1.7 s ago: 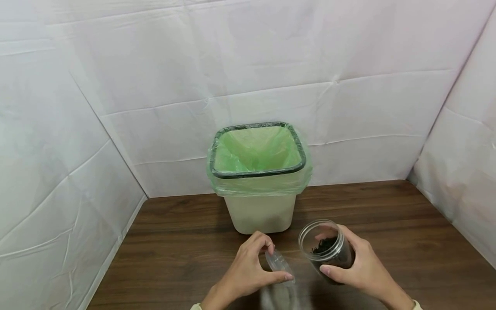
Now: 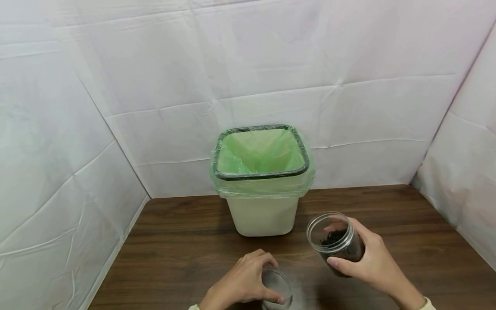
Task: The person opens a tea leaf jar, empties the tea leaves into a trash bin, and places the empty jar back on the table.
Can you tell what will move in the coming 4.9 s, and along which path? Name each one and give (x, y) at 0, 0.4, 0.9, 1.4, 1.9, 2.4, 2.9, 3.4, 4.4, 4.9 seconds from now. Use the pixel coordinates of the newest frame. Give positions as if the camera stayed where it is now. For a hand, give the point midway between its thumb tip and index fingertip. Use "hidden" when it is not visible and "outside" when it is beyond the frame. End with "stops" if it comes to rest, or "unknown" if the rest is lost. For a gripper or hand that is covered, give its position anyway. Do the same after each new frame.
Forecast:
clear plastic jar: (335, 243) (336, 239) (338, 234) (337, 229) (339, 221) (340, 214) (341, 207) (342, 202) (345, 196) (343, 193)
left hand: (282, 278) (282, 278) (281, 266) (272, 246) (262, 233) (255, 225) (247, 217) (241, 209) (233, 197) (225, 189)

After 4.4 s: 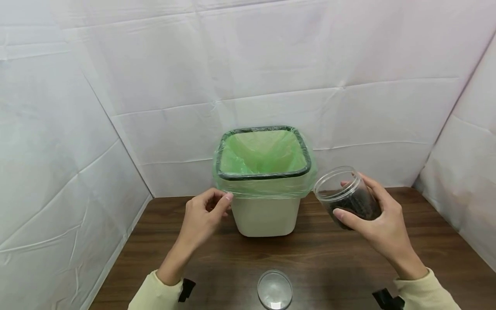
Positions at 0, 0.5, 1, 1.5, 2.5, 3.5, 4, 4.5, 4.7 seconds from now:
clear plastic jar: (346, 197) (345, 194) (345, 191) (345, 188) (342, 181) (337, 175) (334, 172) (332, 170) (332, 167)
left hand: (235, 197) (228, 189) (223, 180) (221, 174) (218, 163) (219, 158) stops
right hand: (344, 192) (344, 189) (343, 185) (343, 182) (343, 177) (337, 168) (334, 165) (332, 161) (331, 158)

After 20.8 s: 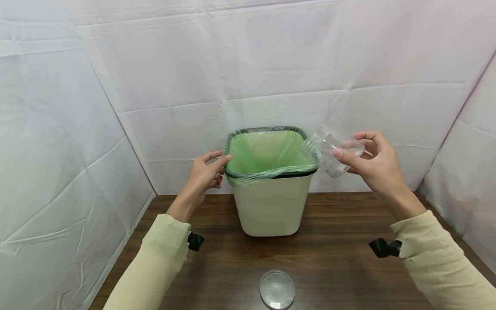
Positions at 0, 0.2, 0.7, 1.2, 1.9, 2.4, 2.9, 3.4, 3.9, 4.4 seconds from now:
clear plastic jar: (334, 153) (335, 155) (338, 160) (341, 164) (346, 175) (347, 186) (345, 199) (339, 211) (339, 220) (336, 227)
right hand: (342, 147) (341, 148) (339, 154) (341, 160) (345, 171) (343, 181) (340, 193) (335, 205) (335, 214) (330, 222)

